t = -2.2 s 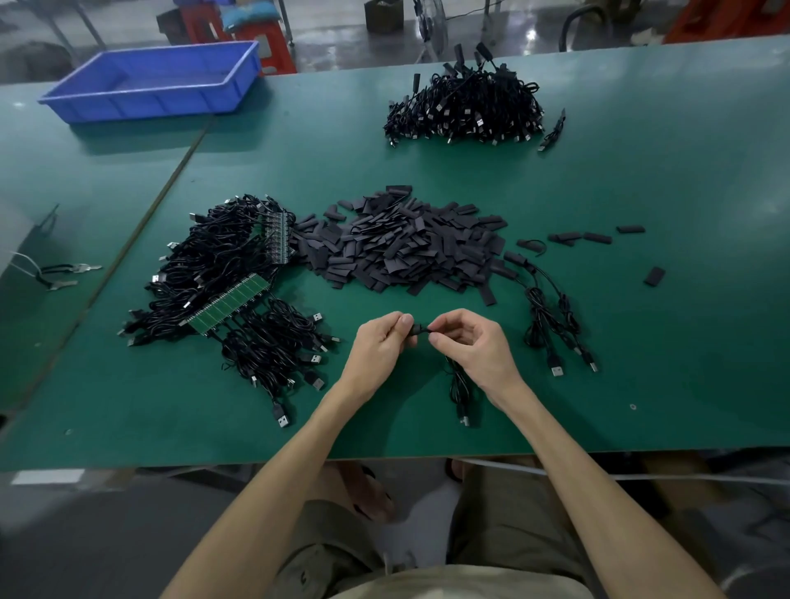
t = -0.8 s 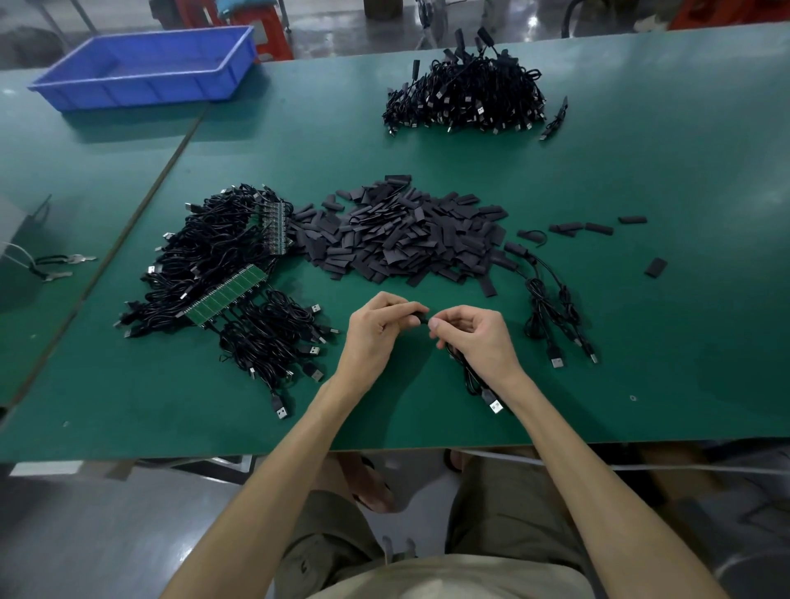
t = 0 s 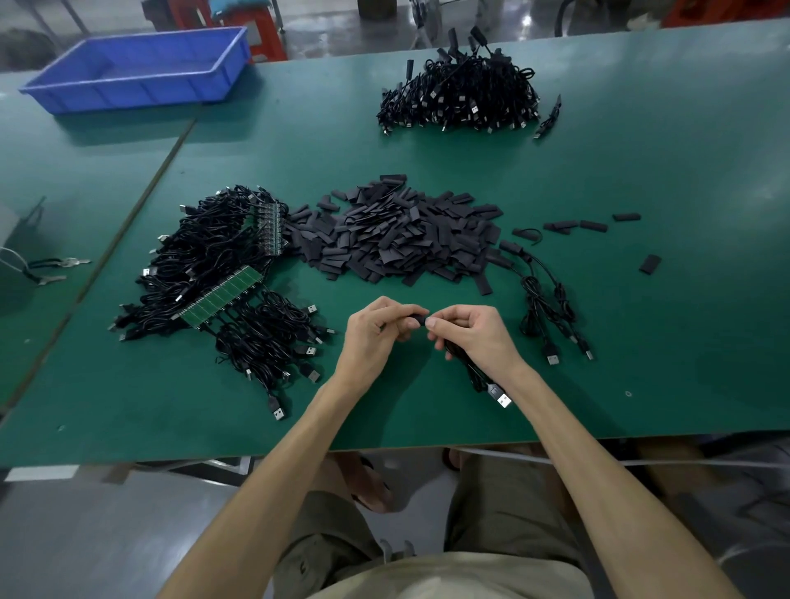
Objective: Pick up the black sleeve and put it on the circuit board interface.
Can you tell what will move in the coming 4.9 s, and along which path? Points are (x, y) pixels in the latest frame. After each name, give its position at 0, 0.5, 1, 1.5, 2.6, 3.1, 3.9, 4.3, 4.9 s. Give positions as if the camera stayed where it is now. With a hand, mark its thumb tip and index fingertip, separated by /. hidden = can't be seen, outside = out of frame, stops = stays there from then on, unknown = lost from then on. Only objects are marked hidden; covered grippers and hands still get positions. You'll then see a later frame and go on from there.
black USB cable with small circuit board: (474, 371) (474, 373) (472, 373) (472, 369) (549, 300) stops
green circuit board strip with attached cables: (220, 296) (220, 296) (220, 296) (220, 296) (343, 310) (359, 305) (362, 307) (315, 301) (283, 304)
black USB cable with small circuit board: hidden hidden hidden hidden hidden hidden hidden (424, 327) (458, 350)
left hand: (411, 320)/(421, 313) (402, 317)/(420, 316) (396, 316)/(417, 317) (411, 318)/(415, 299) (362, 300)/(378, 286) (388, 308)/(396, 298) (392, 306)/(399, 296) (356, 296)/(346, 282) (369, 282)/(392, 243)
right hand: (428, 323)/(429, 328) (424, 322)/(429, 328) (424, 321)/(429, 327) (430, 315)/(433, 321) (399, 299)/(397, 291) (396, 319)/(402, 316) (399, 319)/(410, 320) (457, 280)/(460, 281) (457, 288)/(446, 294)

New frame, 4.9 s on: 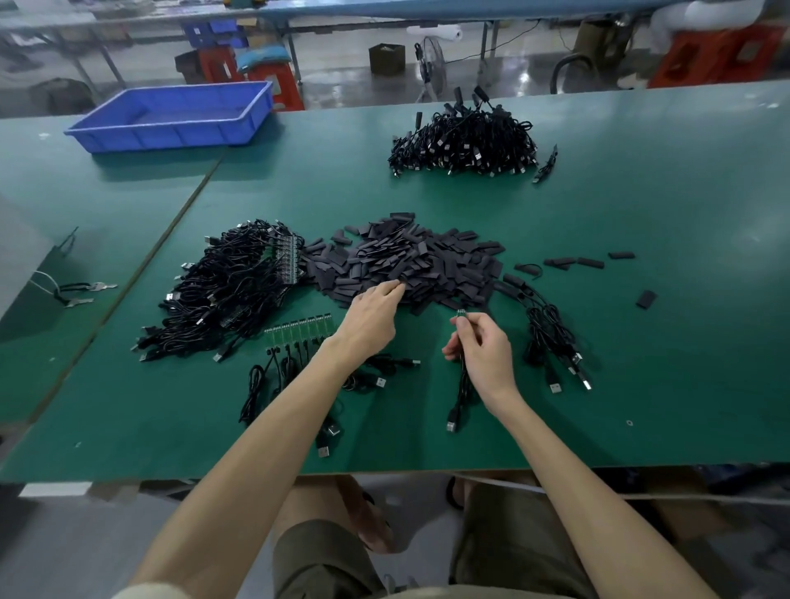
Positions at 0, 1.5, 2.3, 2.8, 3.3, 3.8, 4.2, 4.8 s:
black USB cable with small circuit board: (464, 379) (474, 399) (474, 400) (476, 402) (478, 401) (476, 401) stops
left hand: (379, 312)/(401, 276) (411, 343)/(413, 325) (406, 342)/(409, 331) (400, 355)/(410, 338) (394, 355)/(413, 335) (411, 355)/(418, 335) (405, 341)/(401, 353) (399, 331)/(410, 339)
right hand: (462, 319)/(452, 325) (440, 337)/(436, 340) (437, 337)/(433, 342) (432, 343)/(430, 350) (432, 345)/(430, 352) (431, 342)/(429, 351) (425, 353)/(428, 347) (430, 349)/(431, 339)

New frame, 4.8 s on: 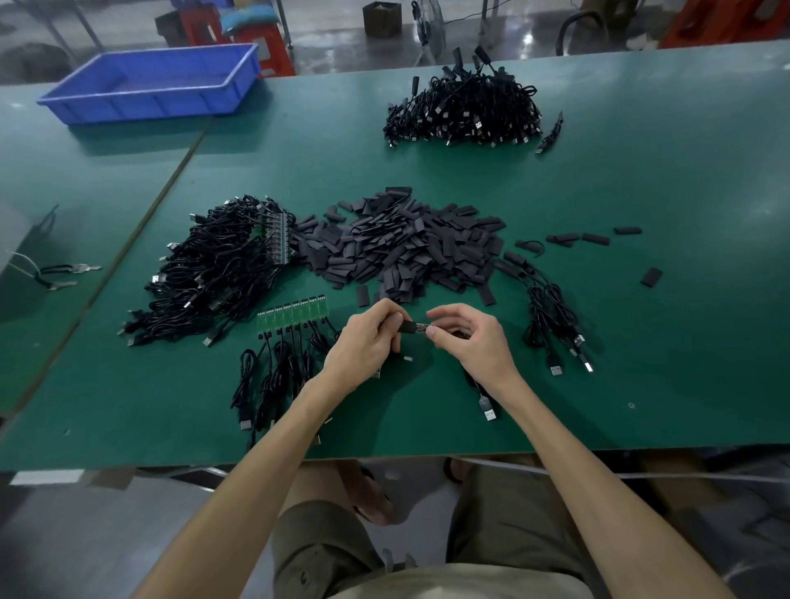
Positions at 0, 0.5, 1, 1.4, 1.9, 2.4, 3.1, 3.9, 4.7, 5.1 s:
left hand: (395, 313)/(407, 322) (406, 332)/(413, 316) stops
right hand: (428, 331)/(428, 320) (430, 330)/(428, 328) (423, 336)/(425, 333) (424, 338)/(429, 336) (423, 337)/(428, 337) (424, 338)/(428, 337) (419, 345)/(425, 341) (427, 331)/(428, 323) (427, 337)/(430, 333) (423, 336)/(426, 332)

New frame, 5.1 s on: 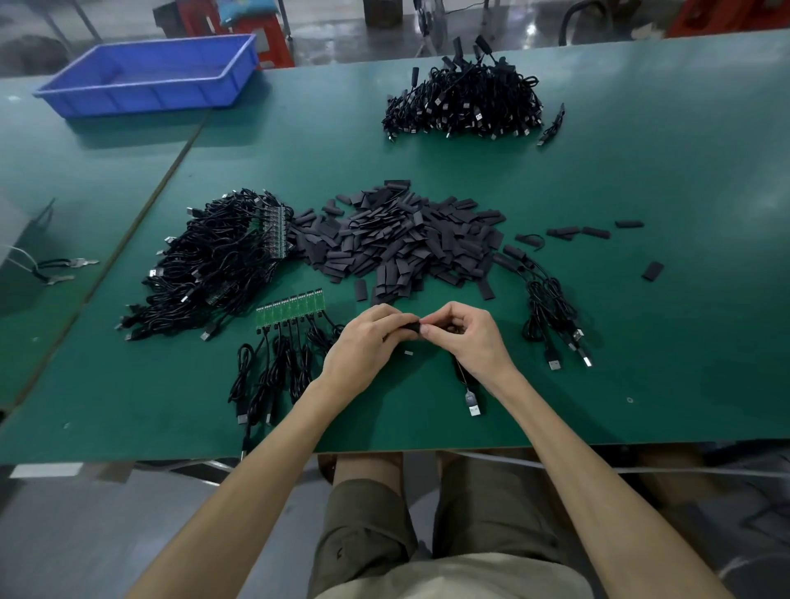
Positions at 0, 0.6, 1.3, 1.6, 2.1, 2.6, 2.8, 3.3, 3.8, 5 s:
left hand: (409, 329)/(413, 316) (407, 326)/(410, 315) (407, 331)/(411, 316) (404, 328)/(412, 318) (397, 333)/(402, 331) (402, 337)/(406, 329) (406, 335)/(408, 325) (406, 308)/(410, 320) (410, 323)/(412, 318) (412, 321)/(411, 320)

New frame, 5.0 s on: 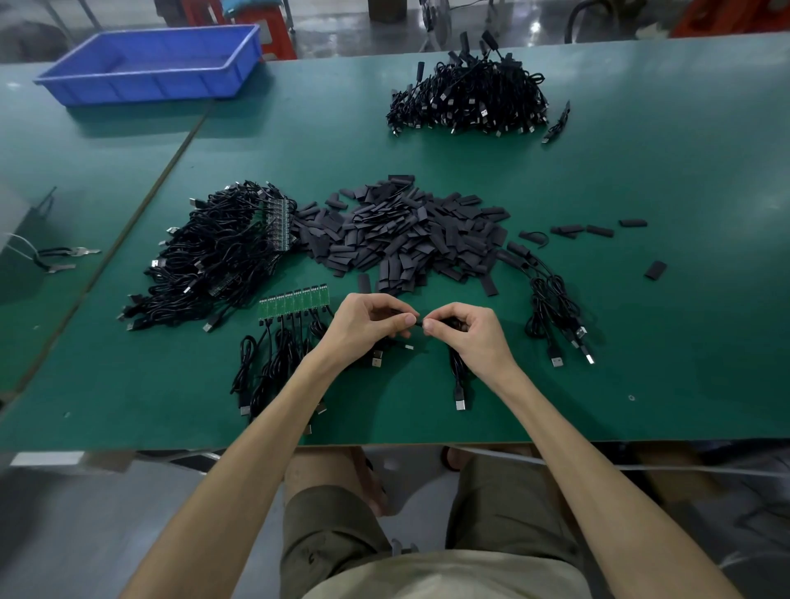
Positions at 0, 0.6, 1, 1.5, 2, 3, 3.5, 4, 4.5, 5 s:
black USB cable with small circuit board: (458, 361) (455, 362) (455, 362) (447, 361) (439, 362) (447, 365) (460, 369) (458, 369) (459, 370) (464, 373)
left hand: (414, 317)/(414, 316) (413, 317)/(414, 316) (412, 314)/(413, 315) (401, 302)/(408, 313) (398, 302)/(404, 304) (410, 316)/(407, 310) stops

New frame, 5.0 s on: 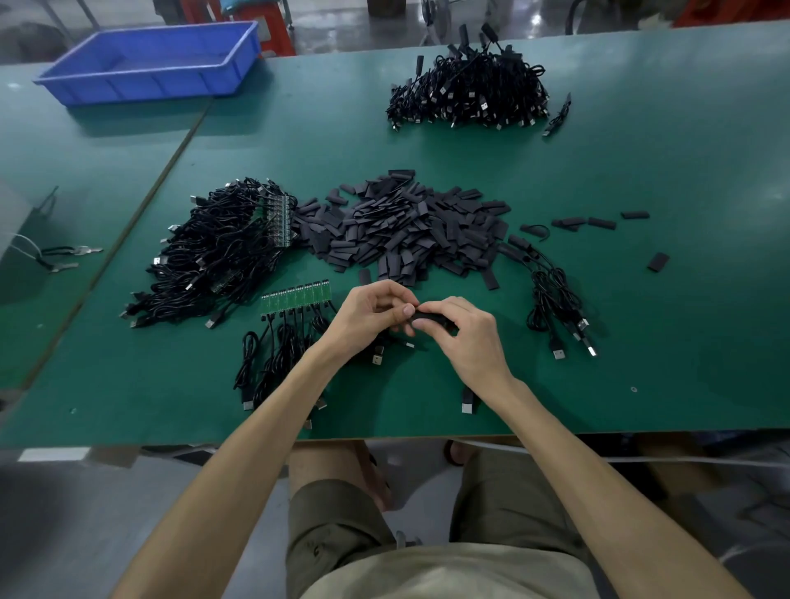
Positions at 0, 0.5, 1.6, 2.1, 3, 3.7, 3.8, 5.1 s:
green circuit board strip with attached cables: (295, 298) (295, 298) (295, 298) (295, 298) (298, 294) (383, 303) (385, 303) (288, 294)
black USB cable with small circuit board: (464, 367) (465, 369) (465, 368) (467, 369) (538, 298) (521, 311) stops
flat black sleeve: (428, 316) (428, 319) (426, 317) (426, 318) (532, 236) hidden hidden hidden
black USB cable with small circuit board: hidden hidden hidden hidden (372, 340) (428, 371) (430, 371) (450, 356)
left hand: (413, 308)/(414, 305) (413, 316)/(413, 309) (412, 311)/(412, 306) (413, 314)/(409, 307) (335, 293)/(325, 288) (399, 305)/(400, 297) (402, 305)/(401, 298) (344, 267)/(343, 262)
right hand: (417, 323)/(420, 309) (417, 325)/(419, 311) (415, 326)/(418, 308) (415, 325)/(419, 308) (528, 259)/(547, 238) (401, 319)/(404, 316) (402, 318)/(406, 315) (440, 293)/(429, 291)

